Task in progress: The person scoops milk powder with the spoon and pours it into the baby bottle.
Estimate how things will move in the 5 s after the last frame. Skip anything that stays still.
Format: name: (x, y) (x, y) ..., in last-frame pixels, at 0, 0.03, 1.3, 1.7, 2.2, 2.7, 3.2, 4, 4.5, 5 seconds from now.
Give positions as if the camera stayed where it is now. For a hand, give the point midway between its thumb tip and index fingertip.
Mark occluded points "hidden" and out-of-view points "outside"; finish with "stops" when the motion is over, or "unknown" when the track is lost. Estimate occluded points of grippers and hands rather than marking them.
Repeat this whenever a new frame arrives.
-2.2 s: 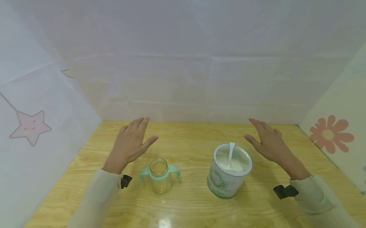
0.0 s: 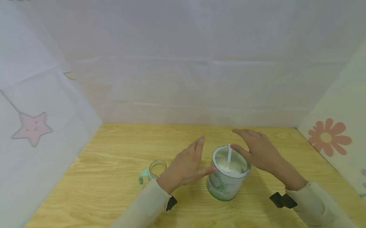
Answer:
left hand: (215, 153) (215, 153) (226, 169) stops
right hand: (236, 139) (236, 139) (233, 151) (235, 153) (235, 158) (234, 158) (236, 156) (237, 162) (237, 164) (241, 169)

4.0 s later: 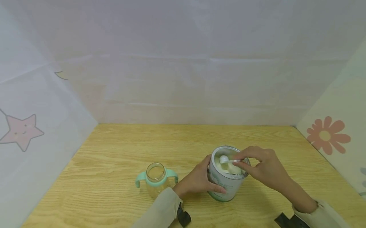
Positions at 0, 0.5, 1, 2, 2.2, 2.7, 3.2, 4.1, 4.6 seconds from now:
white plastic measuring spoon: (229, 161) (229, 162) (229, 163) (228, 167) (228, 166) (230, 166) (230, 165) (234, 164) (237, 164)
right hand: (238, 163) (238, 166) (242, 171) (235, 169) (235, 167) (236, 164) (235, 161) (238, 157) (240, 155)

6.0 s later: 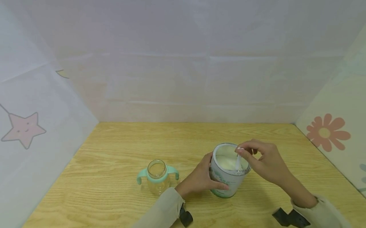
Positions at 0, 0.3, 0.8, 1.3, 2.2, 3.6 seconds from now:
white plastic measuring spoon: (238, 161) (238, 161) (239, 159) (239, 157) (241, 153) (241, 147)
left hand: (228, 168) (228, 168) (228, 168) (228, 169) (229, 169) (218, 166)
right hand: (242, 153) (241, 153) (244, 148) (244, 144) (246, 139) (246, 131)

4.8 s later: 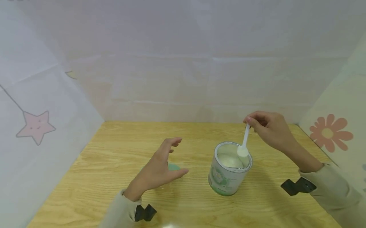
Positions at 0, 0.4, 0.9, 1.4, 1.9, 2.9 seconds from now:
white plastic measuring spoon: (245, 140) (245, 140) (243, 139) (243, 141) (243, 141) (235, 137)
left hand: (188, 155) (171, 155) (164, 164) (164, 167) (167, 164) (167, 163)
right hand: (250, 122) (249, 121) (248, 122) (247, 123) (248, 123) (239, 118)

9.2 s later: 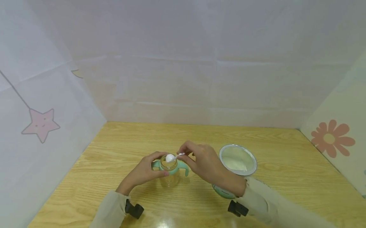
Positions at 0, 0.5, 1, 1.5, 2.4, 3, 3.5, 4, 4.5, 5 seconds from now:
white plastic measuring spoon: (175, 157) (175, 160) (176, 163) (175, 163) (176, 164) (175, 165) (175, 164) (175, 160) (178, 158) (188, 154)
right hand: (182, 157) (183, 162) (185, 168) (187, 170) (187, 171) (186, 170) (185, 168) (186, 165) (189, 163) (198, 158)

